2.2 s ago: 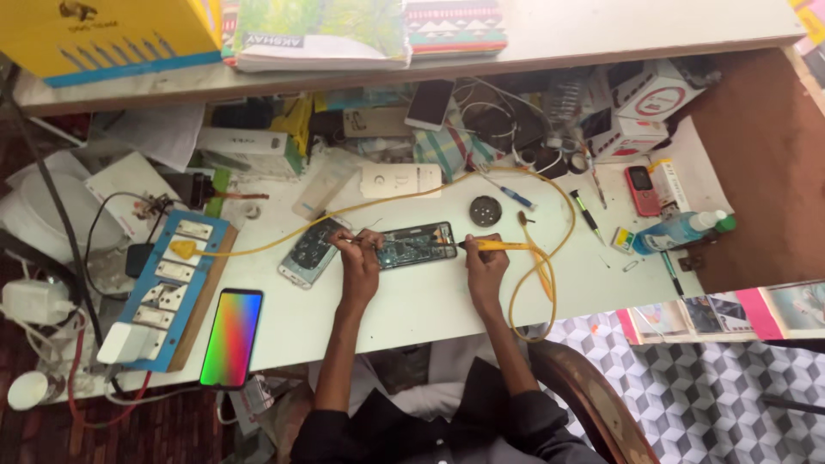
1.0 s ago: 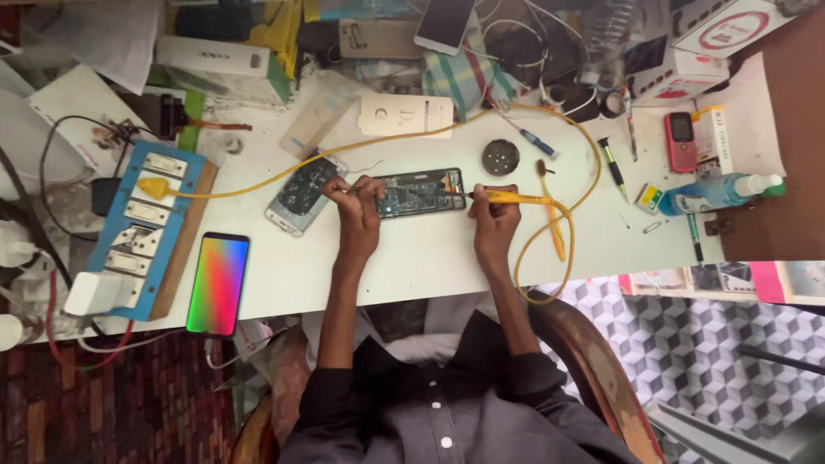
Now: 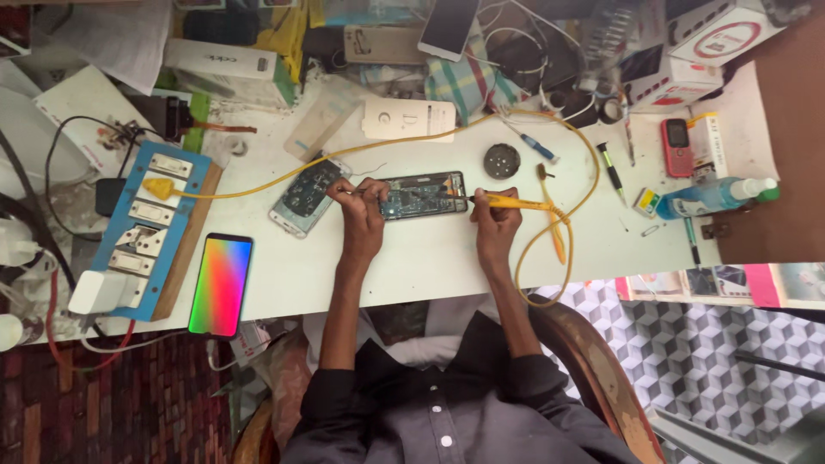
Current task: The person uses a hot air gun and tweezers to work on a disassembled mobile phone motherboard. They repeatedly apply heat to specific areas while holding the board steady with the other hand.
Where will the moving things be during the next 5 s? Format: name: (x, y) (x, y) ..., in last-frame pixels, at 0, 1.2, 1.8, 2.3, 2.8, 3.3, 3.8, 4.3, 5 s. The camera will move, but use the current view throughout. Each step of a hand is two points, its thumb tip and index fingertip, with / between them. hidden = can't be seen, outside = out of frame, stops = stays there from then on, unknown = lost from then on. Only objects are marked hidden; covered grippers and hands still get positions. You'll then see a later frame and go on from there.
yellow soldering iron: (494, 200) (492, 199) (490, 198) (513, 207) (500, 209) stops
right hand: (480, 191)/(486, 201) (479, 188)/(482, 196) (475, 188)/(480, 197) (504, 195)/(502, 203) (489, 197)/(489, 204) stops

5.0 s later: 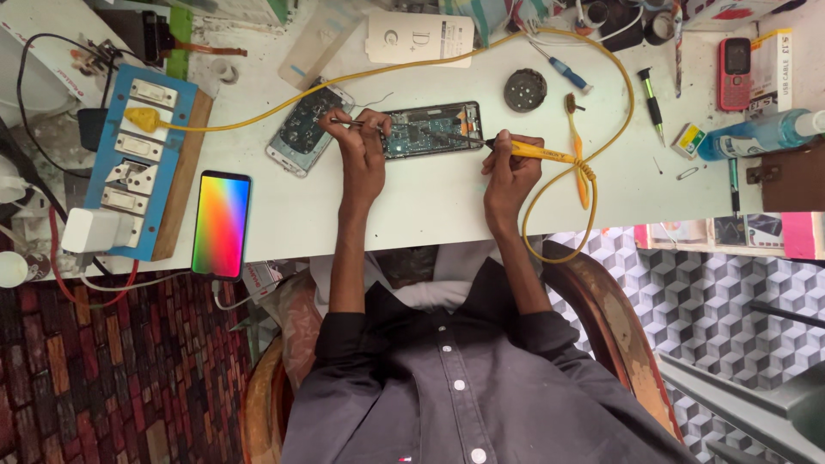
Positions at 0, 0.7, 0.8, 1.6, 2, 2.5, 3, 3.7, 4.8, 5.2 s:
yellow soldering iron: (516, 147) (520, 146) (520, 147) (513, 156) (513, 152) (514, 156) (480, 177) (514, 151) (527, 150) (528, 155)
right hand: (505, 133)/(506, 141) (510, 133)/(509, 141) (508, 133)/(509, 142) (500, 139)/(507, 152) (502, 138)/(504, 148) (505, 138)/(507, 151) (462, 158)/(476, 170) (503, 132)/(508, 150) (521, 132)/(518, 150) (520, 136)/(518, 153)

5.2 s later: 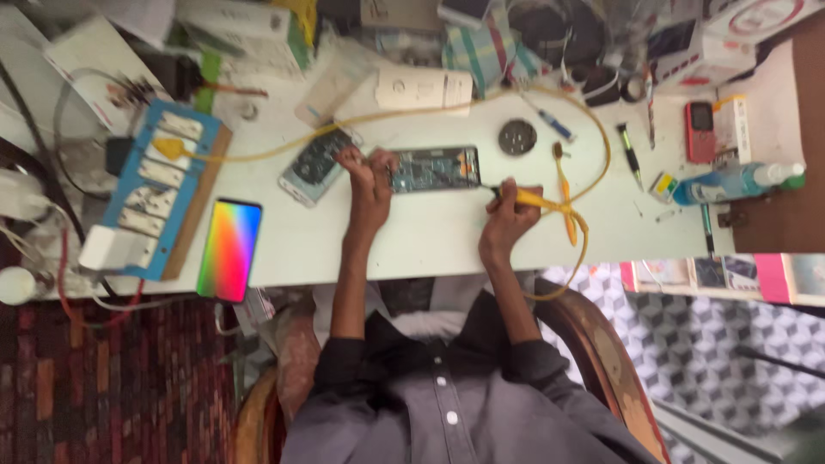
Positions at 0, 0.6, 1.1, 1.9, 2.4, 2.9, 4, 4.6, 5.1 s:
right hand: (512, 178)/(511, 194) (512, 173)/(508, 185) (504, 171)/(500, 182) (508, 170)/(505, 180) (503, 171)/(500, 180) (507, 173)/(508, 186) (511, 175)/(510, 188) (508, 182)/(508, 197) (505, 189)/(506, 205)

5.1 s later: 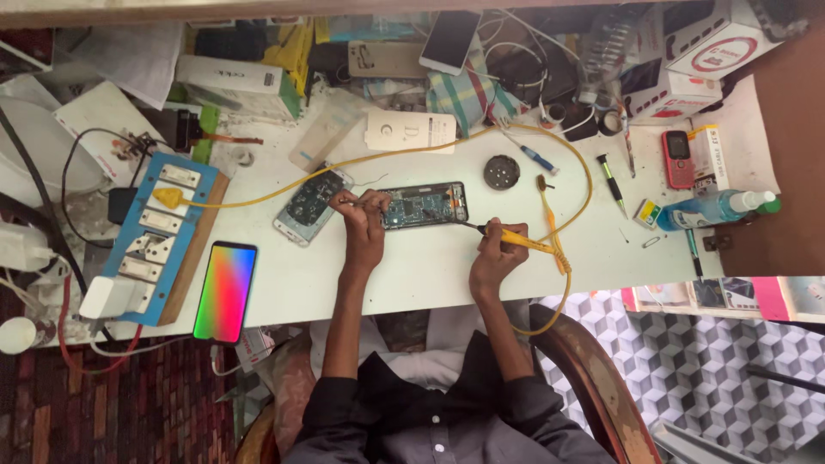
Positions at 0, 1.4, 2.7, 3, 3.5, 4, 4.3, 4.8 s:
right hand: (496, 219)/(499, 233) (485, 216)/(485, 226) (488, 210)/(489, 221) stops

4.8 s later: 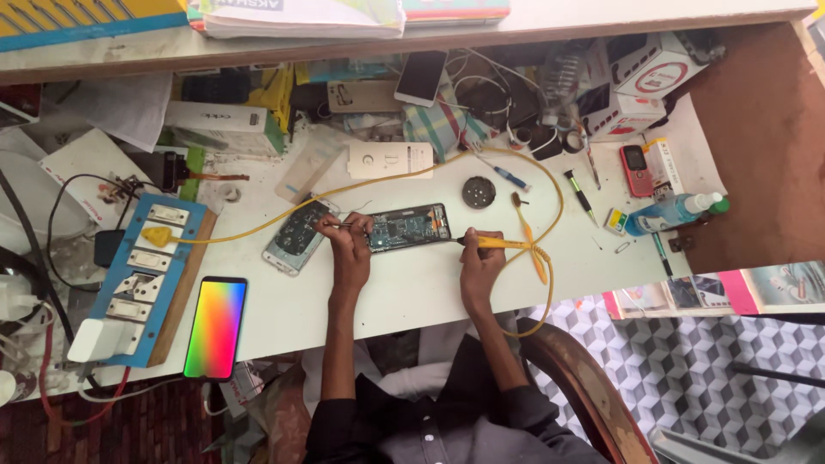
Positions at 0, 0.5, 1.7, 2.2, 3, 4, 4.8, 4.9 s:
left hand: (359, 218)/(346, 224) (361, 222)/(331, 205) (359, 218)/(345, 214) stops

